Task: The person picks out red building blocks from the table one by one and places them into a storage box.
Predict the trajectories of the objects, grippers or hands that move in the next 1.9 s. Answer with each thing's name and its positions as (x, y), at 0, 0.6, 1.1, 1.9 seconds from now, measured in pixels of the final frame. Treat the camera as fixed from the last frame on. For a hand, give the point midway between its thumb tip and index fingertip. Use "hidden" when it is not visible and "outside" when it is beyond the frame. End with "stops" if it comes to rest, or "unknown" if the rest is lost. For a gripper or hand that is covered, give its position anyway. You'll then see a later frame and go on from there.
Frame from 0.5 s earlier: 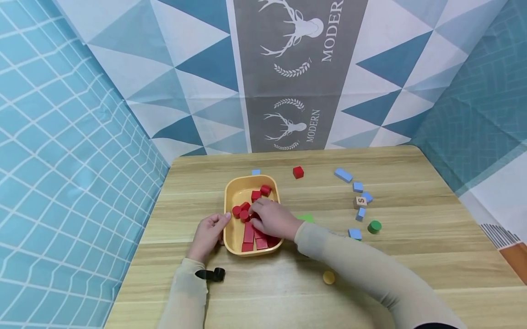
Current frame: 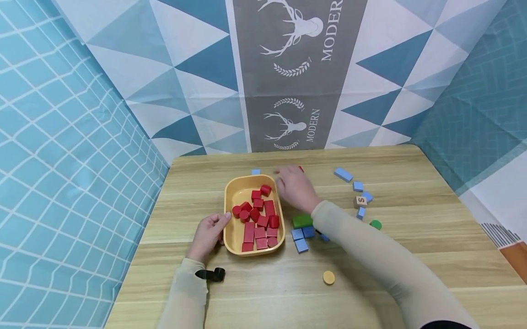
red cube block: (301, 170) (298, 173) (294, 188) (241, 229)
right hand: (271, 177) (295, 178) (291, 190) (235, 234)

